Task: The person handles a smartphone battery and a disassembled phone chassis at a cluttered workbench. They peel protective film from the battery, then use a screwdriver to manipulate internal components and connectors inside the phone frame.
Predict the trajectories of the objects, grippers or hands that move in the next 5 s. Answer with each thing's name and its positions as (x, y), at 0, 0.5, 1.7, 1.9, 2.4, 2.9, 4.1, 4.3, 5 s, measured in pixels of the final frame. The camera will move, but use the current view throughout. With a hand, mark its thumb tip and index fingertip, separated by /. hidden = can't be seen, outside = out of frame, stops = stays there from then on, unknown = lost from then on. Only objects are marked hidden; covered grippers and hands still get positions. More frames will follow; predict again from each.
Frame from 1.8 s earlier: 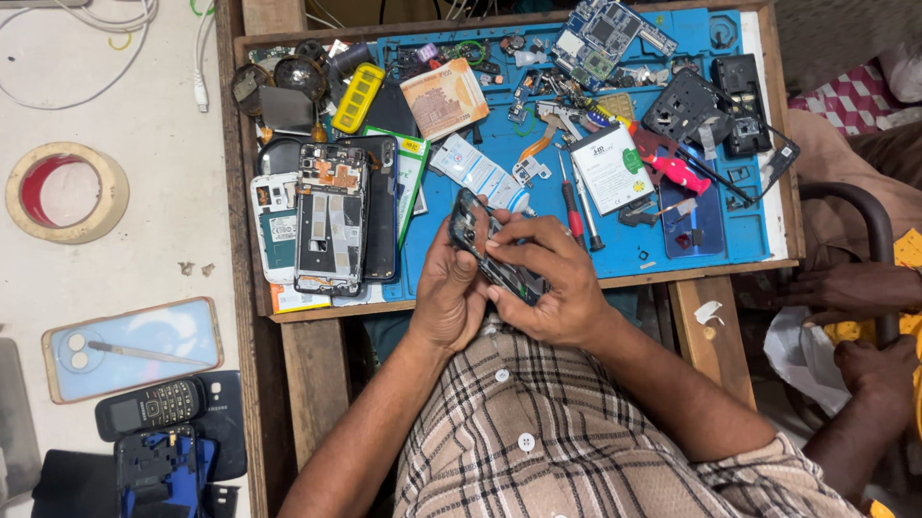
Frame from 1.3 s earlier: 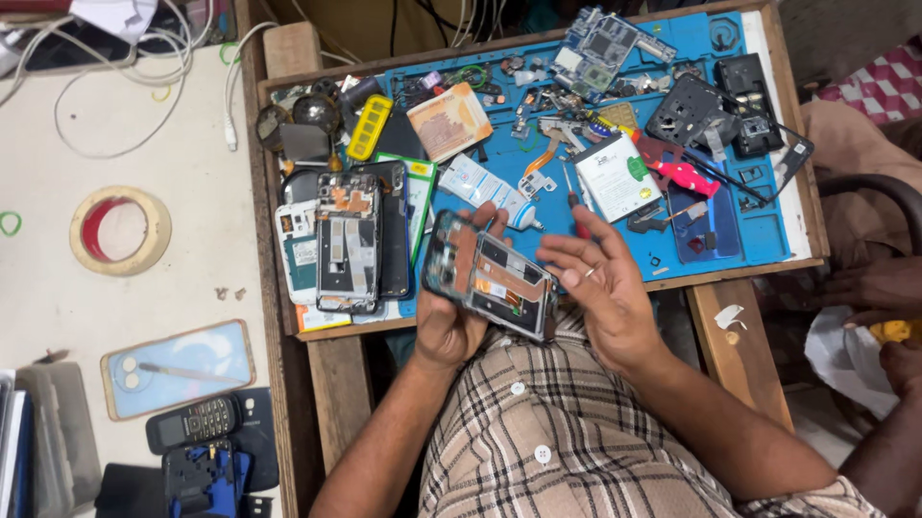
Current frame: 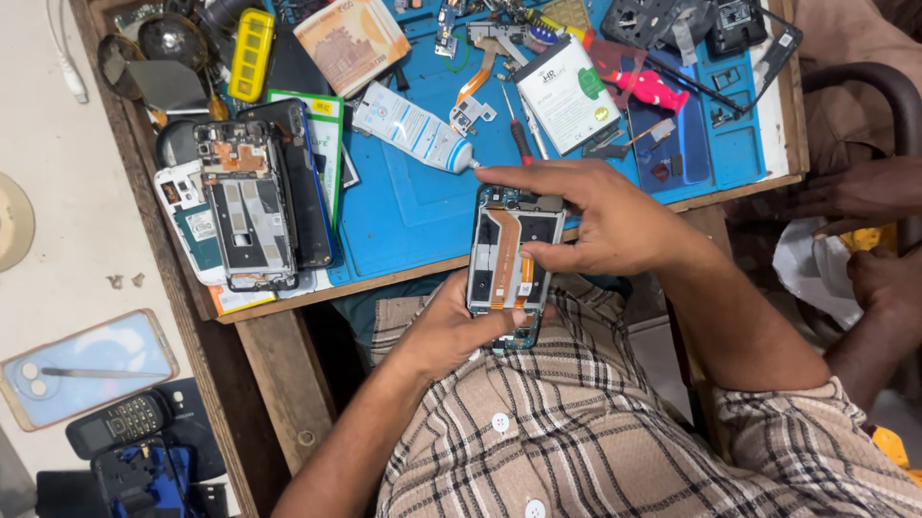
left hand: (522, 312)/(533, 282) (520, 312)/(529, 282) (516, 318)/(526, 283) (513, 318)/(523, 283) (515, 320)/(524, 289) (517, 322)/(518, 286) (509, 326)/(518, 281) (516, 323)/(523, 279) (519, 327)/(529, 281)
right hand: (532, 260)/(484, 174) (510, 272)/(544, 154) (520, 277)/(533, 173) (509, 294)/(531, 170) (514, 300)/(515, 197) (514, 308)/(488, 257) (515, 311)/(523, 190) (515, 293)/(528, 172) (515, 278)/(518, 181)

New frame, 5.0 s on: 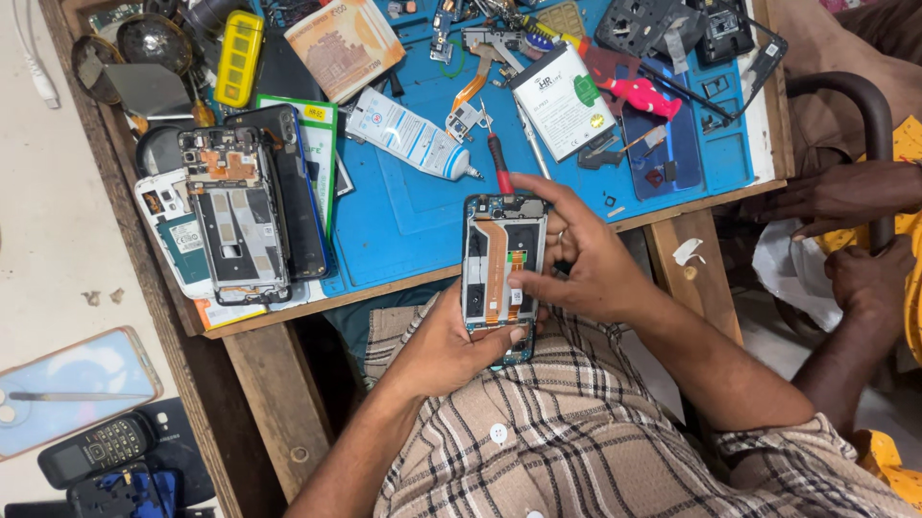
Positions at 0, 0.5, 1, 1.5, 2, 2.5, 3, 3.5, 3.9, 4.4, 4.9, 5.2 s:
disassembled phone chassis with orange flex cables: (503, 278) (531, 264) (493, 202) (457, 254) (483, 281) (490, 283) (491, 283) (490, 284) (490, 283) (490, 279) stops
left hand: (517, 332)/(526, 283) (500, 328)/(535, 243) (391, 261)/(412, 137) (450, 253)/(441, 191) (482, 278)/(461, 214) (487, 299)/(451, 213) (487, 272)/(473, 225) (486, 265)/(485, 234) (487, 264)/(492, 244) (482, 258)/(492, 233) (485, 259)/(494, 239) (486, 258)/(495, 242)
right hand: (513, 281)/(515, 180) (547, 266)/(537, 190) (544, 240)/(542, 199) (505, 266)/(532, 201) (478, 264)/(464, 210) (487, 275)/(448, 217) (483, 272)/(457, 222) (487, 263)/(463, 222) (484, 264)/(463, 223) (495, 255)/(455, 182) (491, 255)/(463, 199) (489, 252)/(459, 199)

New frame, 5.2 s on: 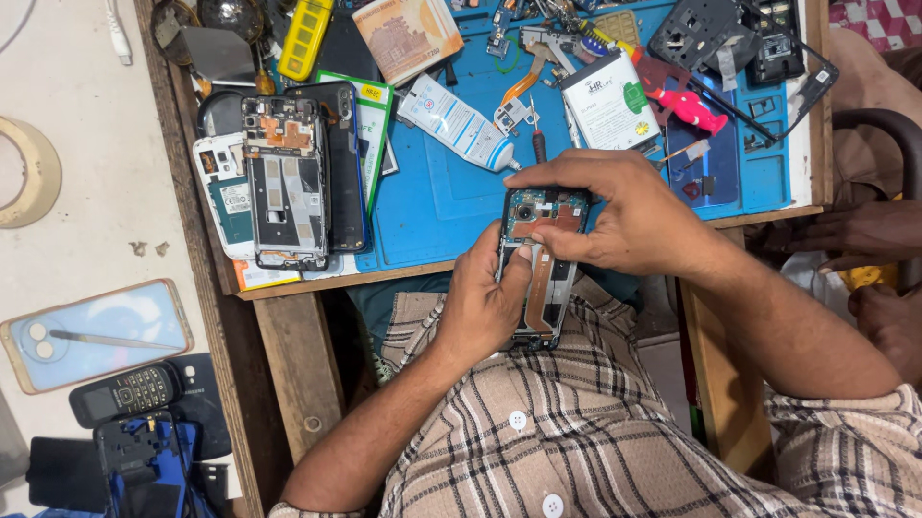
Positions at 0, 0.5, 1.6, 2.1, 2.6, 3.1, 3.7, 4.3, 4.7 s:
disassembled phone chassis with orange flex cables: (537, 268) (536, 268) (540, 267) (542, 262) (543, 263) (544, 263) (551, 263) (545, 265) (557, 263)
left hand: (527, 246)/(537, 233) (525, 250)/(537, 232) (534, 288)/(534, 221) (532, 257)/(538, 244) (534, 256)/(538, 252) (535, 253)/(542, 243) (538, 253)/(552, 229) (535, 252)/(550, 222) (551, 256)/(563, 224)
right hand: (534, 240)/(511, 185) (528, 244)/(508, 189) (538, 245)/(542, 232) (541, 245)/(548, 233) (539, 247)/(551, 238) (543, 250)/(548, 242) (558, 243)/(564, 216) (567, 231)/(569, 202) (560, 245)/(565, 217)

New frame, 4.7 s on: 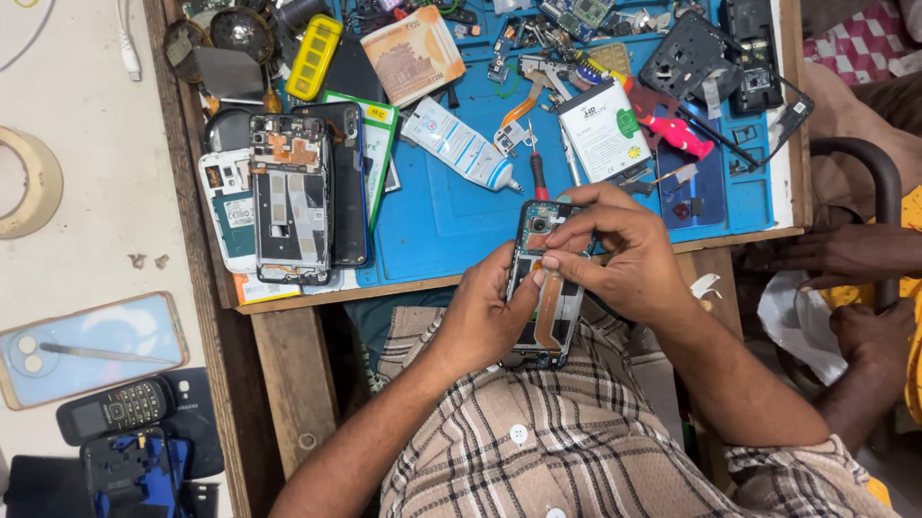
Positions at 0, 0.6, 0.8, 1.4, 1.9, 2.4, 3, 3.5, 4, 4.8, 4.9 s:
disassembled phone chassis with orange flex cables: (547, 282) (555, 285) (558, 285) (555, 284) (560, 282) (577, 284) (557, 223) (486, 245) stops
left hand: (542, 276)/(553, 246) (549, 281)/(556, 253) (553, 280)/(561, 251) (554, 276)/(557, 253) (554, 282)/(553, 266) (566, 277)/(573, 246) (470, 284)/(480, 150) (483, 225)/(459, 164) (486, 226)/(467, 169) (490, 226)/(461, 178) (494, 226)/(462, 181)
right hand: (550, 265)/(554, 238) (563, 254)/(585, 241) (569, 250)/(598, 227) (566, 260)/(582, 247) (577, 255)/(607, 231) (586, 256)/(620, 203) (624, 207)/(616, 200) (581, 295)/(591, 223) (533, 299)/(542, 246) (532, 280)/(532, 241) (531, 279)/(533, 241)

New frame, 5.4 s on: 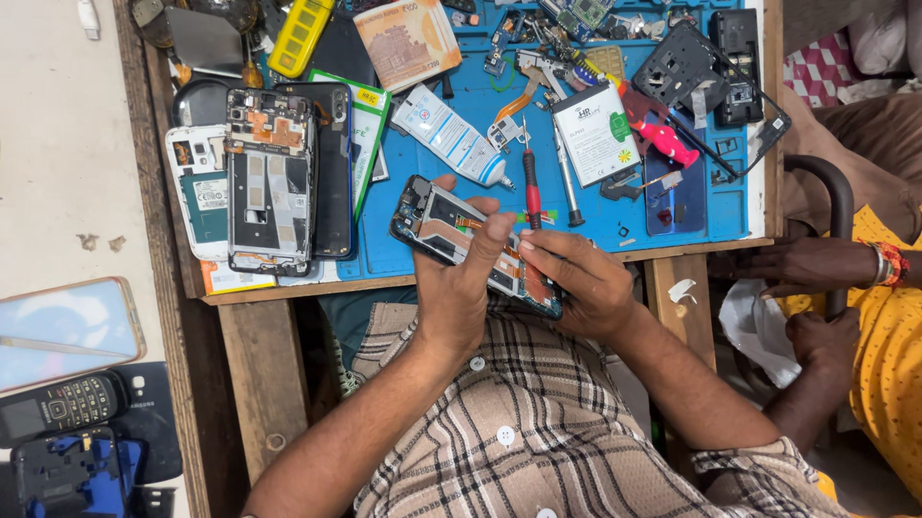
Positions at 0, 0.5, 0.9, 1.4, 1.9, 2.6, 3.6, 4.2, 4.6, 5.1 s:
left hand: (496, 224)/(451, 181) (503, 236)/(449, 184) (502, 234)/(450, 182) (504, 243)/(446, 182) (501, 241)/(445, 182) (507, 240)/(446, 186) (504, 243)/(445, 188) (505, 243)/(446, 188) (504, 244)/(446, 189) (505, 258)/(448, 191)
right hand: (523, 272)/(524, 242) (523, 276)/(532, 238) (524, 278)/(530, 249) (523, 293)/(527, 245) (522, 284)/(536, 241) (518, 281)/(526, 247) (518, 281)/(525, 250) (521, 277)/(521, 250) stops

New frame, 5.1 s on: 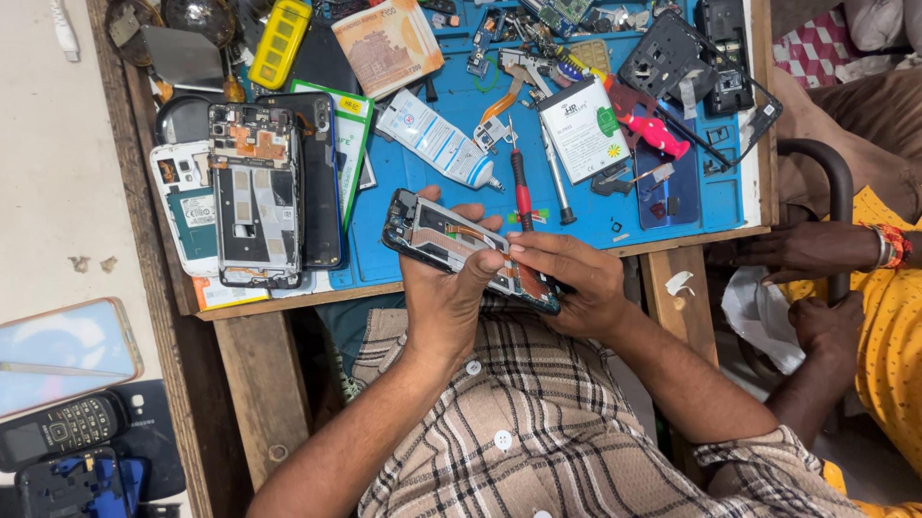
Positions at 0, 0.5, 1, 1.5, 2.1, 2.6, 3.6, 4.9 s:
left hand: (494, 259)/(437, 192) (494, 251)/(434, 192) (492, 252)/(434, 192) (487, 249)/(430, 194) (473, 256)/(435, 190) (415, 231)/(439, 181) (435, 244)/(424, 185) (453, 256)/(421, 188)
right hand: (514, 271)/(514, 247) (512, 276)/(512, 247) (513, 271)/(511, 247) (513, 271)/(512, 246) (513, 281)/(512, 253) (526, 357)/(518, 256) (529, 352)/(510, 253) (530, 346)/(511, 255)

